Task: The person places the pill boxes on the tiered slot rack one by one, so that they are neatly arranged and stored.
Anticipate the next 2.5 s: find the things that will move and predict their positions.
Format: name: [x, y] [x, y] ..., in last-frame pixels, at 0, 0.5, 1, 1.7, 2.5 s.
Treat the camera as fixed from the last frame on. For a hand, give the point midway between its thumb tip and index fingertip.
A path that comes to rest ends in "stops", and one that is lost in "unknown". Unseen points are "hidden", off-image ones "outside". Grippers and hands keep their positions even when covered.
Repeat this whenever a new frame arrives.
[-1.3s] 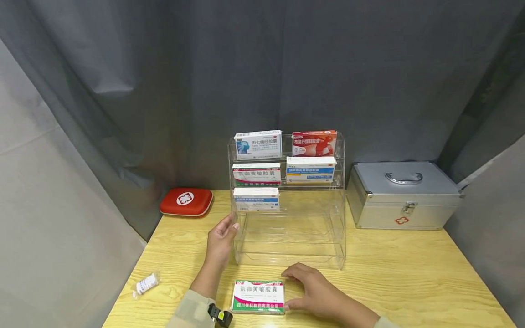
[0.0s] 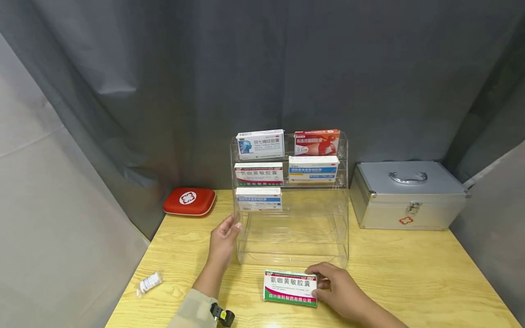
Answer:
white and green pill box with pink stripe: [290, 288] [310, 256] [320, 189] [313, 195] [308, 200]
right hand: [313, 279] [339, 246] [352, 183] [338, 184] [336, 192]

